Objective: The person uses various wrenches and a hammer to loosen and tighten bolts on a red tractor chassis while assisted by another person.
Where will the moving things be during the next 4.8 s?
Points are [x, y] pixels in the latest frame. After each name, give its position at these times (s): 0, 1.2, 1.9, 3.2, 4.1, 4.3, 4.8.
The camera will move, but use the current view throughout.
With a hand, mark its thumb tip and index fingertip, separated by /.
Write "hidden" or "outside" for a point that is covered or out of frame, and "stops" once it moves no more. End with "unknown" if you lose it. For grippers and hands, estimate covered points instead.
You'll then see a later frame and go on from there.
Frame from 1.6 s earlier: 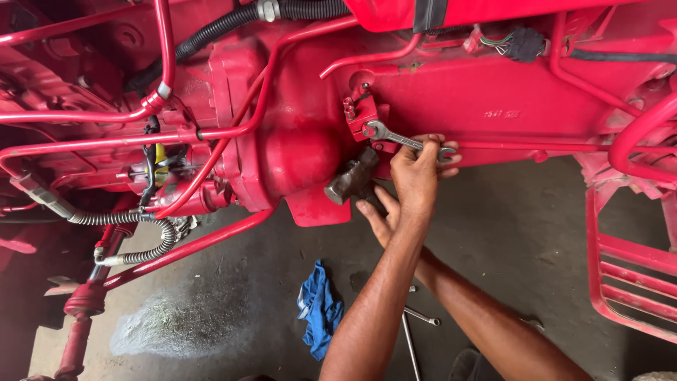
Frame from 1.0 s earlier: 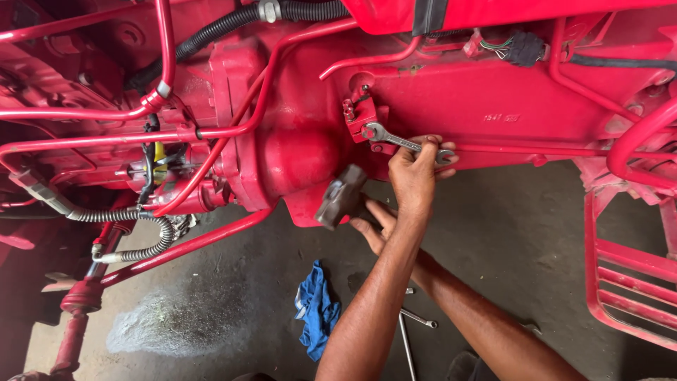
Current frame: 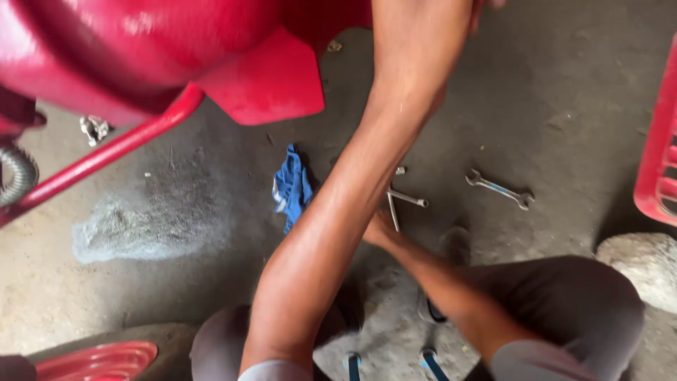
right hand: [346, 220]/[352, 207] [432, 142]/[431, 132] unknown

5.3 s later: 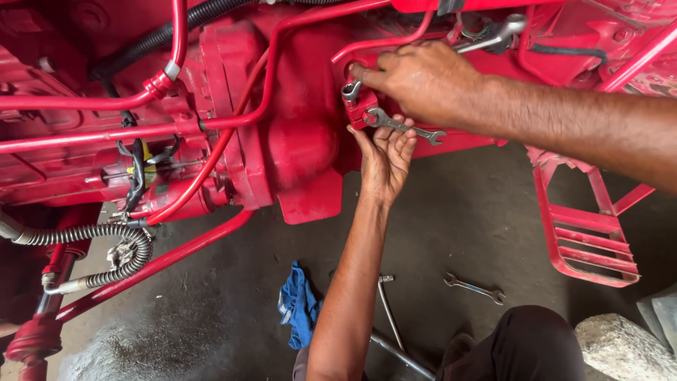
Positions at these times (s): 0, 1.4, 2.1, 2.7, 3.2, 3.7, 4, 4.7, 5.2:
long silver ring spanner: [436, 56] [427, 123] [431, 70] [417, 53] [429, 74] [416, 46] [422, 58] [428, 85] [412, 51]
right hand: [399, 102]/[359, 66] [389, 125]/[392, 111] [402, 110]/[383, 84] [392, 85]/[357, 65] [422, 108]/[389, 63] [394, 76]/[361, 62] [399, 83]/[366, 67] [407, 104]/[387, 64] [395, 81]/[356, 67]

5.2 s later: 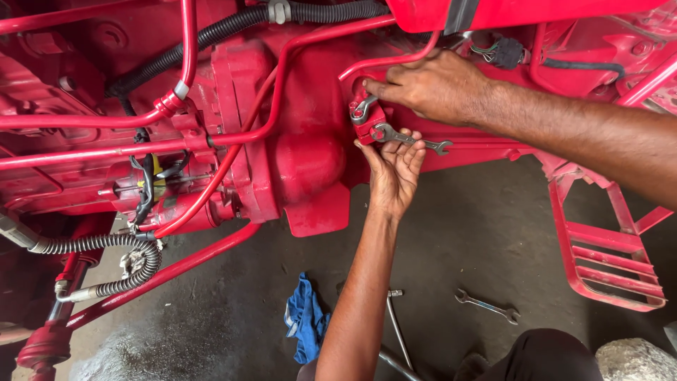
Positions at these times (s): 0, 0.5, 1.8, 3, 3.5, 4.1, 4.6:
silver open-end wrench: [411, 140] [405, 139] [451, 220] [522, 261] stops
long silver ring spanner: [421, 68] [442, 93] [467, 219] [512, 251] stops
red clutch pedal lever: [652, 81] [652, 81] hidden [604, 119] [623, 113] [638, 104] [637, 107]
left hand: [358, 142]/[406, 132] [355, 143]/[404, 134] [438, 212]/[441, 219] [617, 108]/[593, 123] [623, 108]/[601, 124] [627, 107]/[605, 125] [622, 110]/[598, 131]
right hand: [404, 95]/[365, 81] [408, 125]/[381, 93] [453, 211]/[453, 207] outside outside outside outside

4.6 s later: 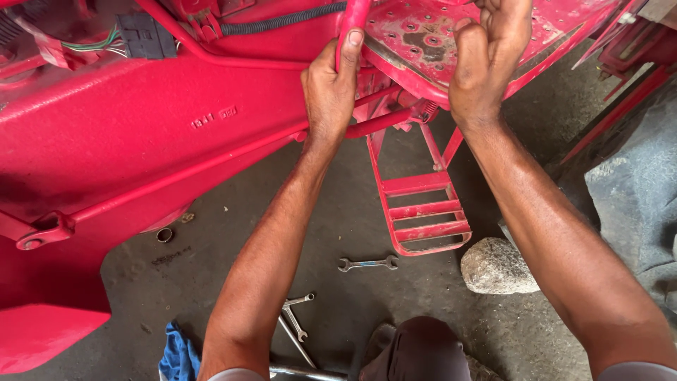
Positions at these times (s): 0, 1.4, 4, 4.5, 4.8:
red clutch pedal lever: [350, 36] [358, 22] [378, 4] [394, 27] [392, 24]
left hand: [354, 33]/[356, 63] [354, 38]/[363, 55] outside outside outside
right hand: [465, 27]/outside [473, 25]/outside outside outside outside

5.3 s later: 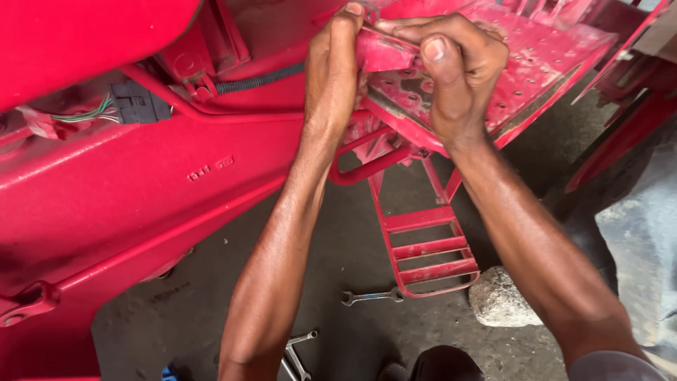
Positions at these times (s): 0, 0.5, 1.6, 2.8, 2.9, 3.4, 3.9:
long silver ring spanner: [295, 340] [295, 340] [295, 340] [295, 340] [295, 340] [302, 310] [290, 323]
red clutch pedal lever: [360, 76] [371, 63] [359, 62] hidden hidden hidden hidden
left hand: [345, 10]/[367, 47] outside/[373, 11] [339, 99]/[320, 82] [235, 290]/[226, 280] [223, 317]/[216, 308] [204, 358]/[203, 351] [216, 366]/[215, 358]
right hand: [436, 38]/[410, 35] outside/[475, 2] outside [311, 216]/[310, 217] [261, 275]/[261, 278] [304, 326]/[304, 309] [291, 330]/[298, 322]

